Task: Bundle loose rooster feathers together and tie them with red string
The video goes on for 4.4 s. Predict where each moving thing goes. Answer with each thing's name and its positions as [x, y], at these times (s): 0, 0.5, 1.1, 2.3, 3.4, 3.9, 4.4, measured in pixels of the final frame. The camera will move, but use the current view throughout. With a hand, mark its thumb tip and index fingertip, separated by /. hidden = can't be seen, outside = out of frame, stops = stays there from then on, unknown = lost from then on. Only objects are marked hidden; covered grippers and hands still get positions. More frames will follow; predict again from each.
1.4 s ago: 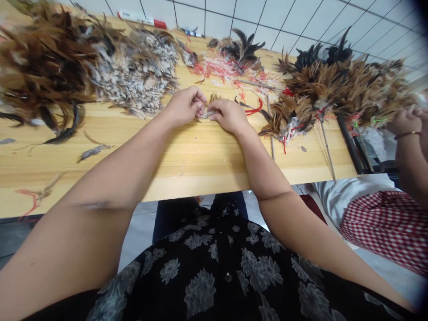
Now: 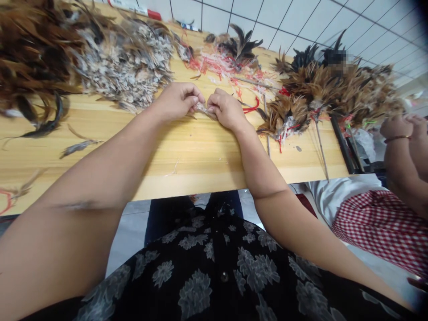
small bunch of brown feathers: [204, 109] [208, 108] [211, 87] [217, 79] [214, 83] [214, 84] [197, 87]
left hand: [200, 102]/[200, 102] [209, 113]/[204, 114] [205, 100]/[202, 102] [204, 99]/[204, 102] [207, 105]/[204, 106] [202, 105]/[200, 105] [199, 111]/[194, 108]
right hand: [211, 109]/[205, 112] [217, 104]/[205, 106] [209, 93]/[205, 96] [204, 91]/[209, 100] [213, 96]/[217, 101] [213, 97]/[217, 103] [202, 104]/[211, 110]

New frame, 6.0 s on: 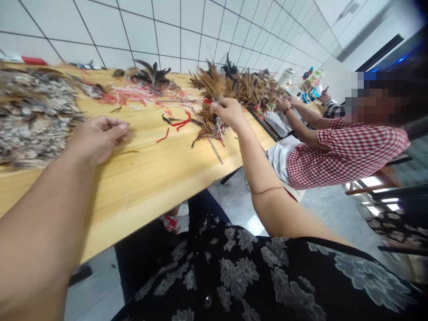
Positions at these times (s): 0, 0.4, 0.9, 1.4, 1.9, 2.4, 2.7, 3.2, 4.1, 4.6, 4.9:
small bunch of brown feathers: [213, 86] [218, 114] hidden hidden hidden hidden hidden hidden hidden hidden hidden
thin tuft of brown and grey feathers: hidden hidden hidden hidden hidden hidden hidden hidden [100, 139] [81, 118] [76, 126]
left hand: [128, 133]/[124, 126] [130, 135]/[129, 131] [136, 139]/[140, 140] [146, 156]/[154, 155] [105, 148]/[97, 149] [51, 192]/[45, 192] [35, 169]/[33, 165] [46, 153]/[52, 151] [96, 131]/[89, 129] [113, 132]/[100, 131] [106, 128]/[87, 139]
right hand: [210, 104]/[211, 112] [223, 126]/[226, 123] [228, 161]/[224, 163] [142, 163]/[134, 166] [131, 139]/[130, 144] [108, 141]/[115, 145] [106, 143]/[112, 147] [105, 141]/[107, 145] [108, 135]/[110, 142] [101, 138]/[115, 143] [78, 142]/[111, 144]

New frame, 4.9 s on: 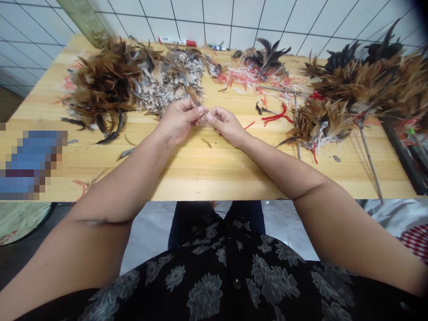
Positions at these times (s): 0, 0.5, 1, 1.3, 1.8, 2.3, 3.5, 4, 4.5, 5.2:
thin tuft of brown and grey feathers: [196, 101] [217, 90] [221, 87] [218, 88] [218, 88] [218, 89] [217, 87] [216, 88] [219, 88] [222, 87]
left hand: [211, 107]/[197, 112] [197, 101]/[188, 102] [196, 101]/[195, 97] [200, 104]/[191, 103] [229, 92]/[225, 92] [216, 90]/[204, 91] [222, 99]/[210, 102] [214, 92]/[203, 96] [209, 103]/[202, 101] [208, 105]/[212, 99]
right hand: [192, 114]/[209, 121] [209, 93]/[219, 109] [210, 87]/[221, 104] [207, 86]/[218, 106] [205, 87]/[219, 108] [203, 89]/[219, 108] [204, 98]/[215, 112] [205, 94]/[217, 110] [205, 91]/[218, 109] [206, 91]/[219, 107]

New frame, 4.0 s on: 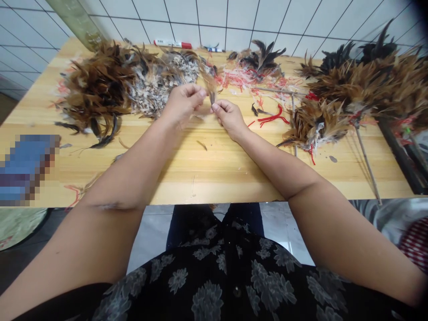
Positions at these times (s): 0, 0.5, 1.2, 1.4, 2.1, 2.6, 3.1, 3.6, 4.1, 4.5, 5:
left hand: [209, 93]/[199, 97] [206, 105]/[198, 103] [203, 107]/[207, 101] [204, 105]/[204, 95] [197, 95]/[191, 78] [200, 100]/[192, 101] [203, 100]/[194, 103] [203, 109]/[205, 112] [203, 111]/[206, 105] [208, 98]/[201, 99] [221, 100]/[204, 105]
right hand: [200, 96]/[212, 112] [200, 93]/[214, 110] [201, 93]/[215, 109] [197, 95]/[213, 111] [202, 89]/[215, 109] [201, 91]/[215, 108] [200, 93]/[214, 110] [198, 100]/[210, 114] [197, 113]/[211, 119] [199, 96]/[214, 110] [195, 100]/[209, 116]

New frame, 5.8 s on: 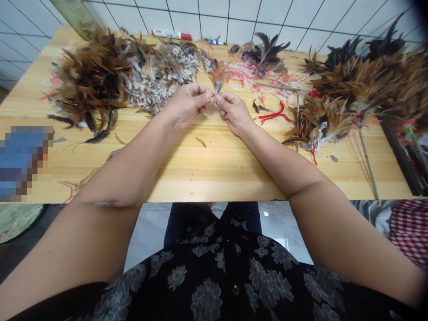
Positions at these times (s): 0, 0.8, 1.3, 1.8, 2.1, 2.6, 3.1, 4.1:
thin tuft of brown and grey feathers: [218, 82] [220, 81] [220, 81] [220, 79] [220, 78] [221, 80] [210, 90] [209, 93]
left hand: [221, 96]/[205, 99] [223, 107]/[212, 108] [221, 108]/[212, 108] [199, 89]/[191, 88] [201, 81]/[189, 87] [206, 104]/[201, 99] [203, 109]/[203, 106] [207, 110]/[204, 106]
right hand: [201, 86]/[216, 103] [200, 85]/[218, 101] [203, 85]/[218, 102] [205, 82]/[218, 100] [207, 81]/[218, 100] [209, 87]/[218, 101] [204, 99]/[210, 106] [194, 107]/[208, 113]

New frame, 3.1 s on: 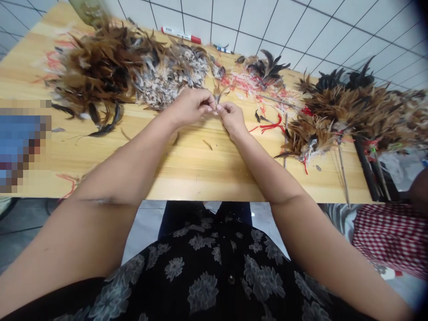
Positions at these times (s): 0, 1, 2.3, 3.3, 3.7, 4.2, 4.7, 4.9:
thin tuft of brown and grey feathers: [218, 95] [217, 99] hidden [228, 89] stops
left hand: [209, 112]/[211, 110] [213, 114]/[211, 110] [203, 93]/[203, 98] [218, 102]/[221, 104] [222, 97]/[224, 98] [223, 96]/[215, 97] [208, 96]/[200, 99] [210, 95]/[199, 101]
right hand: [210, 103]/[215, 111] [201, 110]/[213, 117] unknown

